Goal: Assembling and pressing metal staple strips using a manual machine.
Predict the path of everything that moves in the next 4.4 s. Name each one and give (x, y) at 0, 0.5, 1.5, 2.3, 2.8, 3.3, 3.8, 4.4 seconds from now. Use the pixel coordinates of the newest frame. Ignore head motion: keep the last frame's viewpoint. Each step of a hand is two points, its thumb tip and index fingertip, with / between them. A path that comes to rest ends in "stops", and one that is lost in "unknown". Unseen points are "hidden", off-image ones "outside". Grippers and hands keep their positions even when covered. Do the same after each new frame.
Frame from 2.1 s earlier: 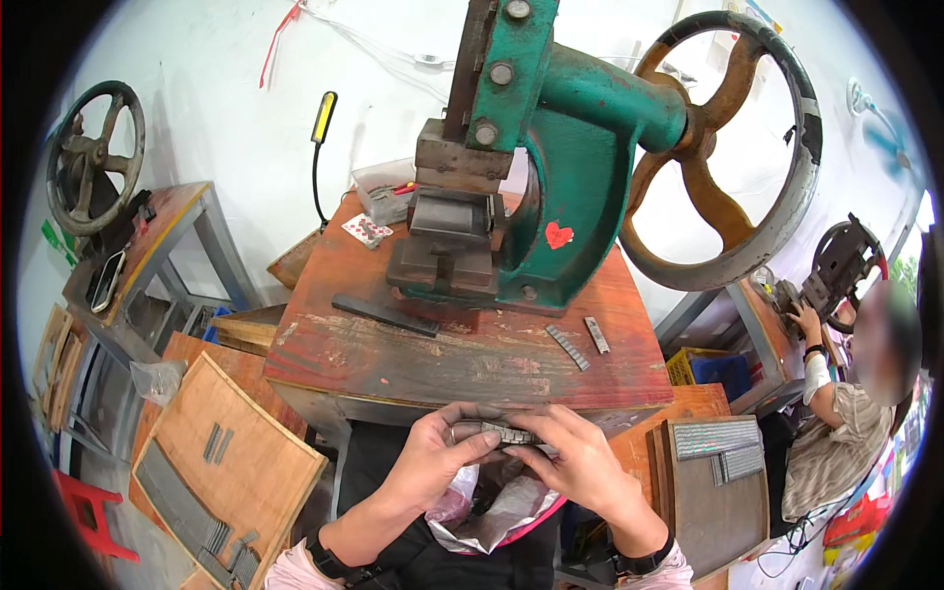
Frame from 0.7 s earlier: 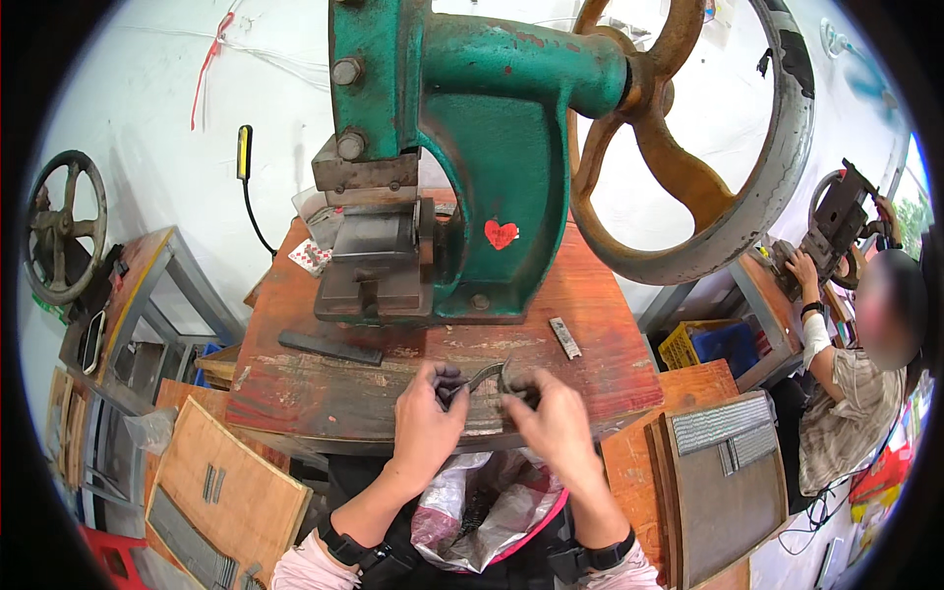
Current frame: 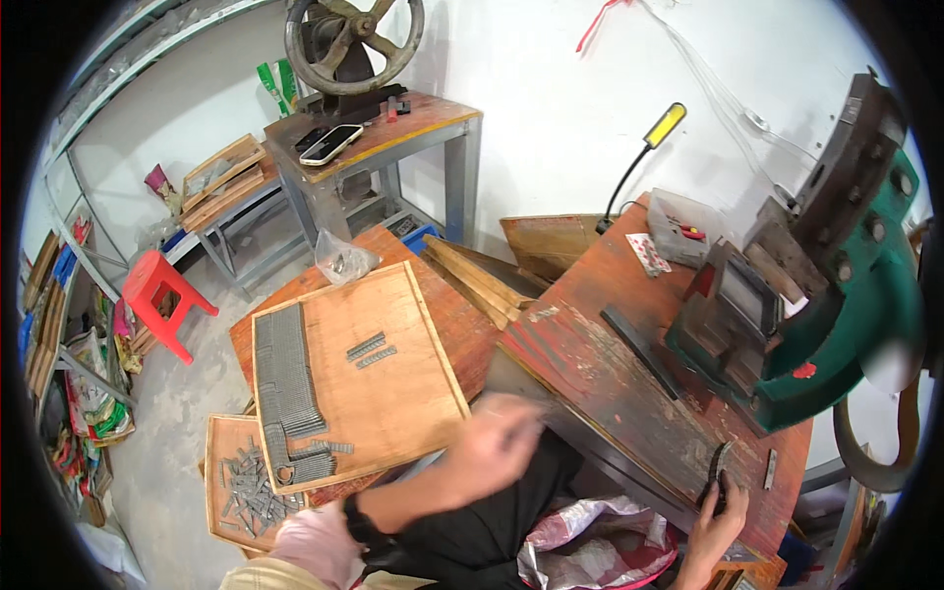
small bunch of metal strips: (715, 472) (729, 472) (724, 469) (726, 461) (701, 487) hidden hidden hidden
stack of grey metal strips: (305, 469) (305, 469) (315, 461) (458, 402) (693, 446) (691, 445) (682, 442) (698, 408)
left hand: (532, 428)/(535, 415) (303, 454)/(308, 441) (311, 470)/(326, 443) (430, 424)/(450, 381) (668, 452)/(692, 421) (666, 461)/(695, 422) (657, 460)/(682, 419) (662, 416)/(698, 362)
right hand: (718, 489)/(725, 476) (724, 483)/(735, 474) (727, 486)/(735, 475) (732, 483)/(739, 472) (724, 506)/(731, 489) (731, 449)/(735, 433) (745, 439)/(719, 410) (690, 434)/(739, 387)

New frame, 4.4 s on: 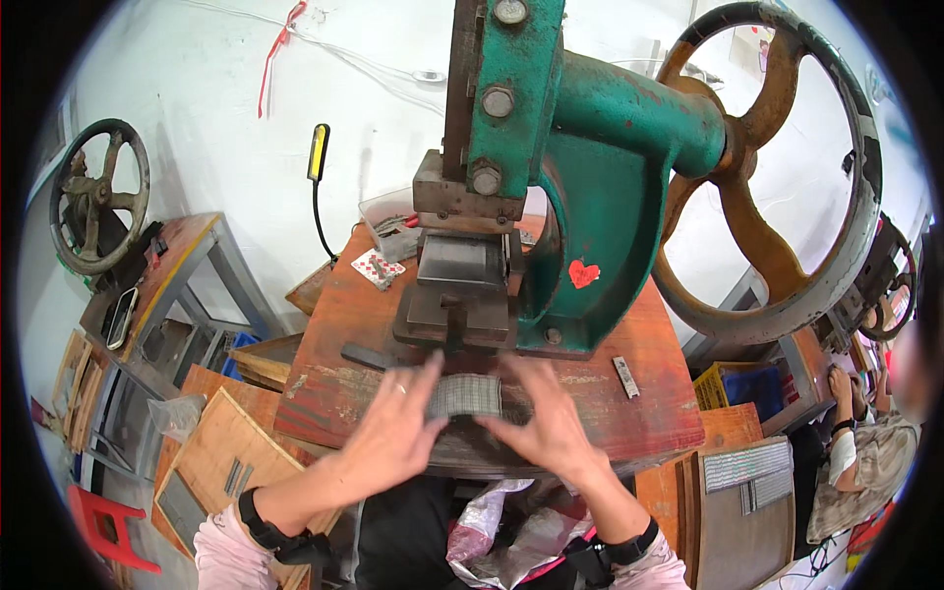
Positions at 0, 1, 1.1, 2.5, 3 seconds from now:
long dark flat metal bar: (375, 358) (421, 329) (430, 308) (427, 262) (429, 260)
stack of grey metal strips: (465, 394) (463, 248) (468, 248) (463, 247) hidden
left hand: (438, 418)/(431, 355) (394, 351)/(393, 324) (396, 327)/(392, 302) (425, 266)/(399, 257) (442, 265)/(438, 264)
right hand: (481, 416)/(504, 346) (506, 270)/(529, 218) (506, 276)/(530, 223) (797, 38)/(820, 64) (795, 286)/(815, 278)

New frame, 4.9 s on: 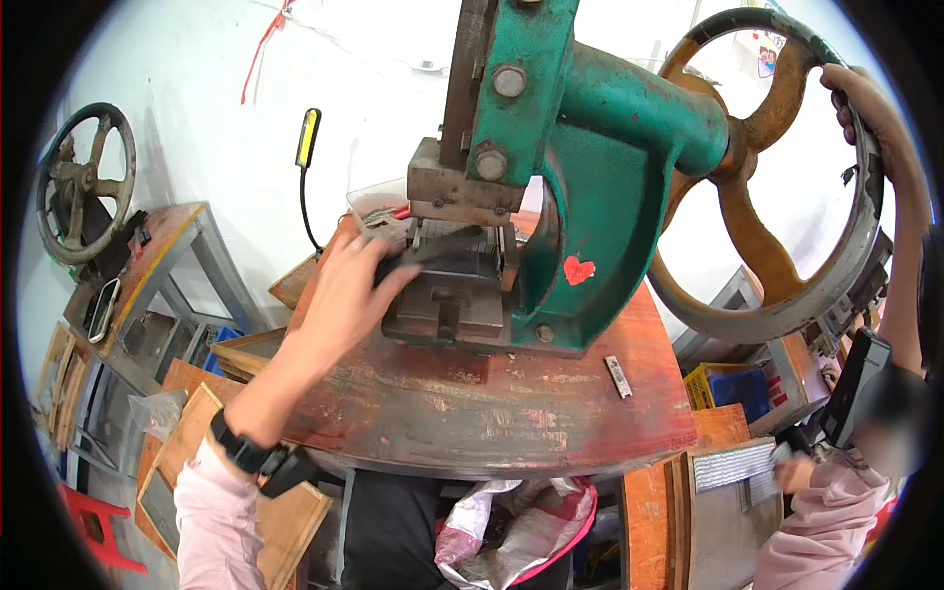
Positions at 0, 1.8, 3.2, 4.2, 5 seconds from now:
long dark flat metal bar: (435, 251) (378, 385) stops
stack of grey metal strips: (451, 236) (418, 366) (489, 549) hidden hidden
stack of grey metal strips: hidden hidden (233, 577) (213, 569) (233, 573)
left hand: (409, 279)/(393, 251) (419, 324)/(439, 320) (481, 525)/(492, 531) (235, 587)/(211, 570) (249, 586)/(227, 573)
right hand: (826, 66)/(836, 84) (816, 78)/(825, 102) (605, 384)/(619, 376) (644, 377)/(657, 373) (651, 386)/(657, 375)

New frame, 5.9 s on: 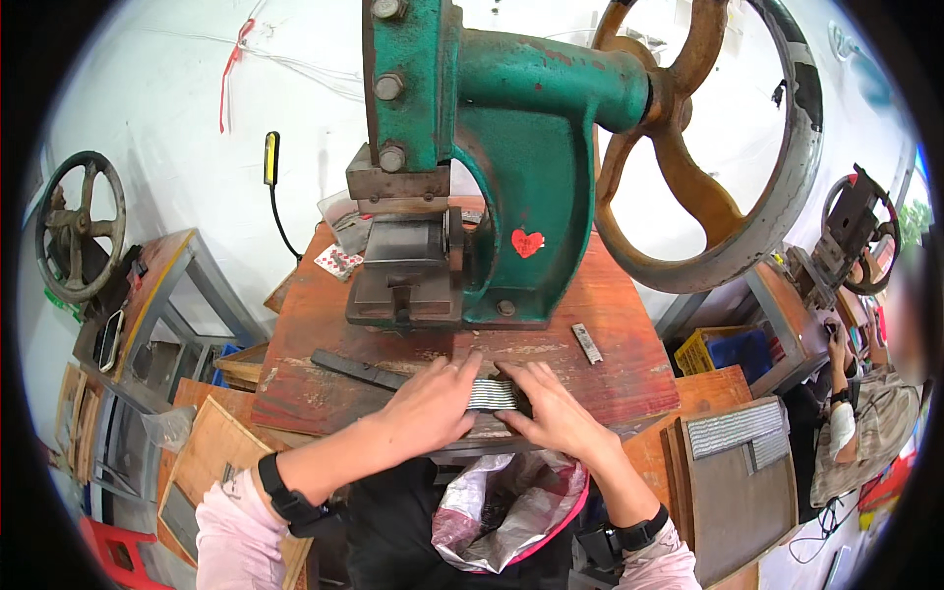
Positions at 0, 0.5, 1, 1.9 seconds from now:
long dark flat metal bar: (361, 370) (361, 370) (361, 370) (394, 241)
stack of grey metal strips: (493, 394) (424, 319) (411, 227) (407, 225)
left hand: (469, 417)/(473, 364) (414, 350)/(375, 274) (387, 238)/(334, 179) (384, 248)/(365, 225)
right hand: (503, 416)/(502, 362) (458, 347)/(476, 263) (445, 230)/(475, 179) (540, 298)/(558, 221)

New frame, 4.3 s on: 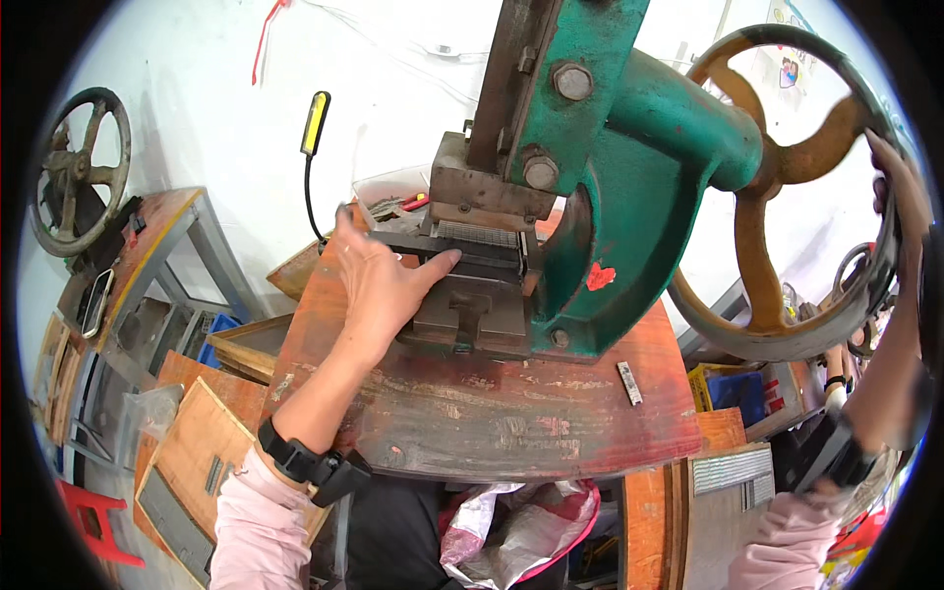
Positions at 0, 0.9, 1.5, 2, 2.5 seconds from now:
large spoked press handwheel: (779, 189) (782, 194) (778, 190) (759, 181) (759, 181)
long dark flat metal bar: (440, 246) (402, 399) stops
stack of grey metal strips: (478, 235) (495, 262) (476, 287) (444, 474) (510, 524)
left hand: (433, 245)/(370, 206) (496, 290)/(485, 233) (488, 304)/(483, 299) (432, 432)/(480, 449) (526, 508)/(530, 523)
right hand: (871, 134)/(873, 168) (844, 82)/(854, 112) (842, 74)/(849, 100) (829, 222)/(857, 198) (623, 399)/(648, 376)

